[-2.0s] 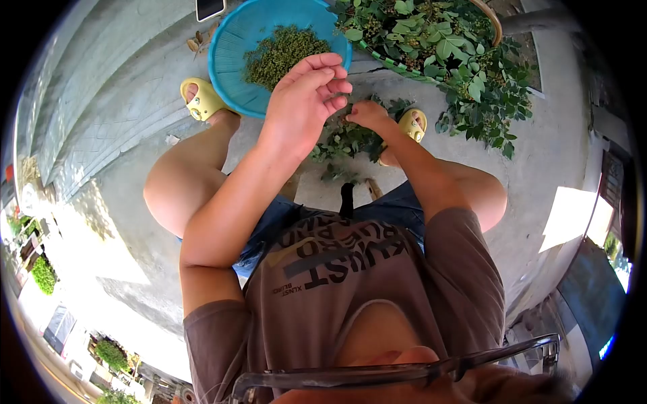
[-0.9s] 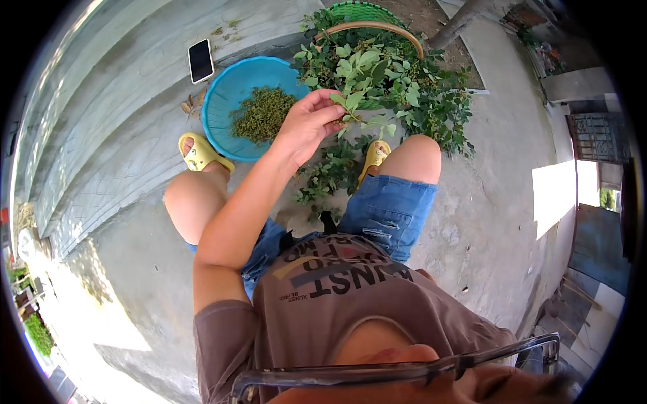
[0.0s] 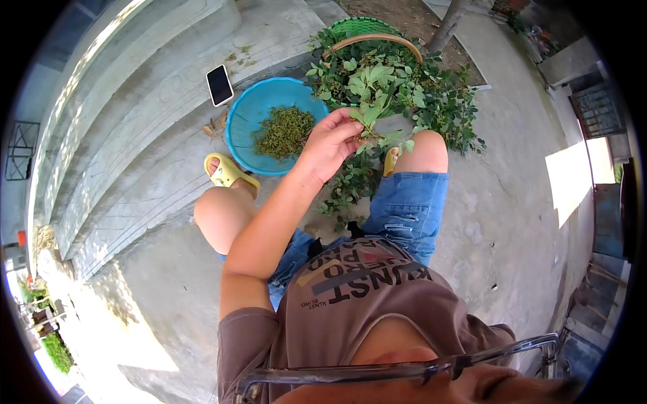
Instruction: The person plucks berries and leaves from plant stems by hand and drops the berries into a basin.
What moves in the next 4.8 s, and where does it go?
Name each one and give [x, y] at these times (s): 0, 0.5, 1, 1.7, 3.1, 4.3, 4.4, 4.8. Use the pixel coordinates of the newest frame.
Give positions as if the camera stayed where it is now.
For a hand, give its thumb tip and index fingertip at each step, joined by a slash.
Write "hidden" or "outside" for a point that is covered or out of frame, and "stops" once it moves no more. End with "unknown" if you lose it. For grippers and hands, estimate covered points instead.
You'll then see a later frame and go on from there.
leafy green sprig with berries: [372, 111] [356, 97] [350, 91] [335, 89] [369, 90] [363, 104] [363, 106] [360, 110]
left hand: [359, 124]/[360, 115] [338, 109]/[337, 103] [328, 99]/[328, 95] [318, 95]/[317, 93] [361, 102]/[360, 95] [357, 109]/[354, 109] stops
right hand: [422, 254]/[420, 256] [426, 259]/[424, 261] [433, 277]/[432, 279] [357, 88]/[357, 81] [379, 93]/[381, 95] [371, 99]/[372, 99] [369, 101]/[371, 101] [369, 105]/[370, 102]

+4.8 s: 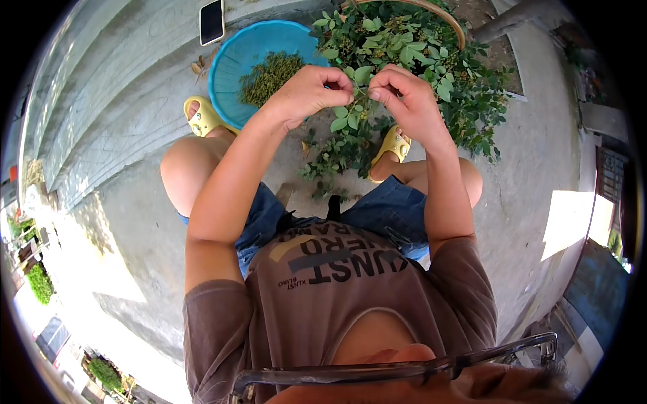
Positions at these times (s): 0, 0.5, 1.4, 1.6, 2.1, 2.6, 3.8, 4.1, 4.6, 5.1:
leafy green sprig with berries: [359, 95] [362, 84] [373, 75] [371, 81] [359, 94] [380, 77] [378, 57] [375, 54] [347, 36] [315, 29]
small green berry cluster: hidden hidden hidden hidden hidden hidden [350, 70] [347, 66] [320, 46] [291, 37]
left hand: [351, 98]/[350, 97] [336, 91]/[339, 88] [352, 87]/[345, 78] [352, 88]/[354, 77] [354, 85]/[353, 79] [361, 89]/[358, 86] [359, 79]/[349, 66] [355, 71]/[347, 60] [326, 50]/[319, 42] [291, 43]/[285, 37]
right hand: [374, 92]/[376, 89] [383, 86]/[386, 83] [386, 70]/[389, 78] [380, 77]/[387, 84] [365, 94]/[373, 95] [392, 72]/[395, 80] [386, 75]/[391, 78] [386, 70]/[386, 75] [358, 50]/[358, 57] [327, 37]/[328, 44]

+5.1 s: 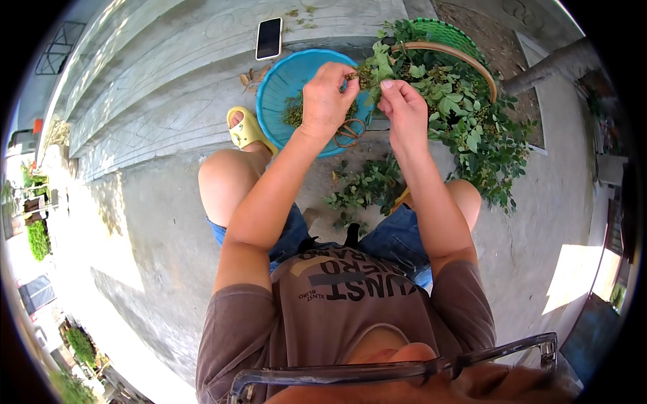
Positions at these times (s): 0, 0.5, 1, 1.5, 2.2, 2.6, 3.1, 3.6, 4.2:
leafy green sprig with berries: [375, 73] [358, 71] [347, 79] [365, 73] [355, 188] stops
small green berry cluster: [354, 76] [338, 76] [330, 79] [325, 79] [311, 77] [310, 85] [309, 88] hidden hidden
left hand: [353, 81]/[349, 74] [338, 78]/[336, 77] [331, 76]/[328, 75] [319, 74]/[318, 74] [300, 76]/[306, 77] [302, 78]/[304, 86] [302, 81]/[305, 85] [331, 81]/[335, 87] [374, 94]/[380, 96]
right hand: [385, 82]/[384, 89] [366, 77]/[366, 83] [358, 79]/[362, 87] [388, 71]/[387, 80] [365, 179]/[357, 179] [365, 182]/[355, 172] [364, 174]/[356, 165] [457, 73]/[457, 73] [459, 85]/[458, 85]

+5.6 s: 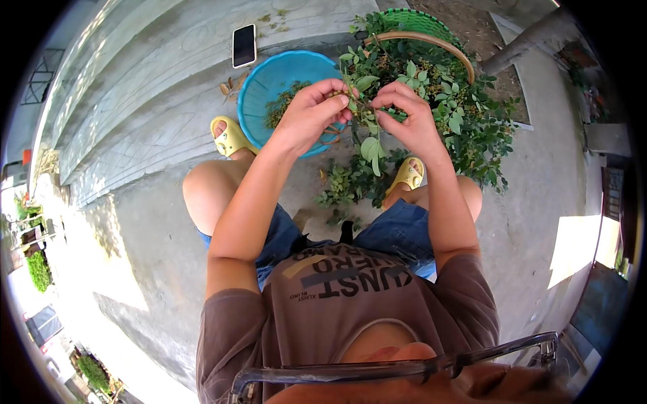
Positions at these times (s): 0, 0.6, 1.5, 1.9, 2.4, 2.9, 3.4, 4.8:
leafy green sprig with berries: [364, 113] [363, 113] [372, 130] [383, 132] [381, 127] [373, 126] [372, 117] [370, 130]
small green berry cluster: [350, 95] [339, 99] [347, 118] [350, 117] [349, 113] [345, 110] [323, 98] [329, 111]
left hand: [346, 99]/[353, 91] [357, 115]/[354, 104] [356, 133]/[359, 128] [341, 113]/[352, 112] [355, 116]/[356, 113] [351, 115]/[347, 109] [331, 98]/[327, 94] [355, 112]/[353, 110]
right hand: [378, 115]/[377, 104] [379, 112]/[381, 106] [391, 130]/[392, 124] [399, 132]/[401, 125] [394, 128]/[392, 123] [391, 128]/[394, 123] [389, 122]/[387, 115] [374, 128]/[369, 118]

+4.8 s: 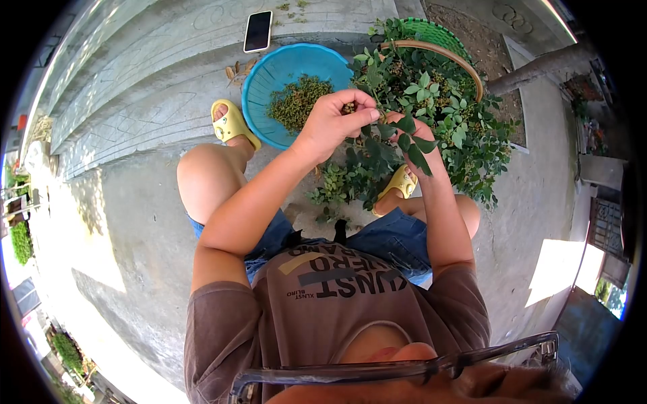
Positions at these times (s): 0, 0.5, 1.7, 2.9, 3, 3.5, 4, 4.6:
leafy green sprig with berries: [388, 133] [372, 118] [356, 91] [374, 93] [376, 92] [360, 100] [370, 91] [366, 92]
small green berry cluster: [349, 108] [335, 96] hidden hidden hidden hidden hidden hidden
left hand: [375, 114]/[373, 112] [358, 96]/[356, 95] [305, 79]/[303, 68] [358, 115]/[359, 107] [356, 109]/[359, 103] [344, 95]/[350, 91] [358, 102]/[359, 97] [357, 106]/[355, 102]
right hand: [388, 132]/[384, 122] [374, 117]/[370, 114] [365, 87]/[362, 90] [385, 85]/[374, 89] [387, 81]/[375, 87] [388, 108]/[393, 95] [386, 101]/[388, 96] [382, 102]/[385, 95]

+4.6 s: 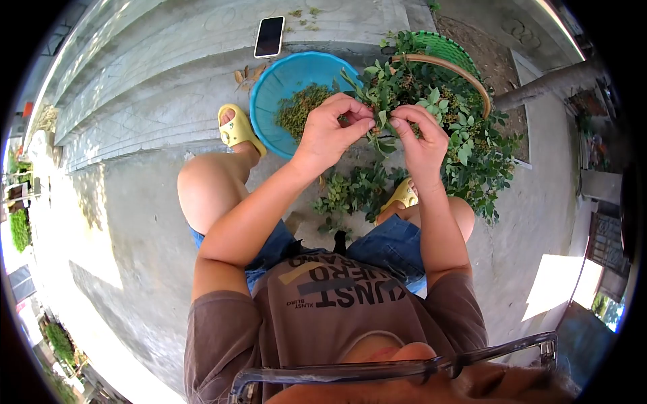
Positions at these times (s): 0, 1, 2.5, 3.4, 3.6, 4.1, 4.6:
leafy green sprig with berries: [378, 109] [375, 123] [407, 128] [404, 124] [402, 124] [397, 123] [394, 124]
left hand: [369, 122]/[367, 119] [363, 128]/[360, 123] [382, 121]/[395, 111] [378, 130]/[387, 119] [380, 132]/[386, 122] [374, 126]/[382, 116] [368, 128]/[378, 119]
right hand: [394, 120]/[398, 113] [388, 123]/[391, 119] [412, 117]/[407, 111] [410, 119]/[405, 110] [408, 120]/[402, 111] [404, 117]/[398, 109] [402, 118]/[395, 109]

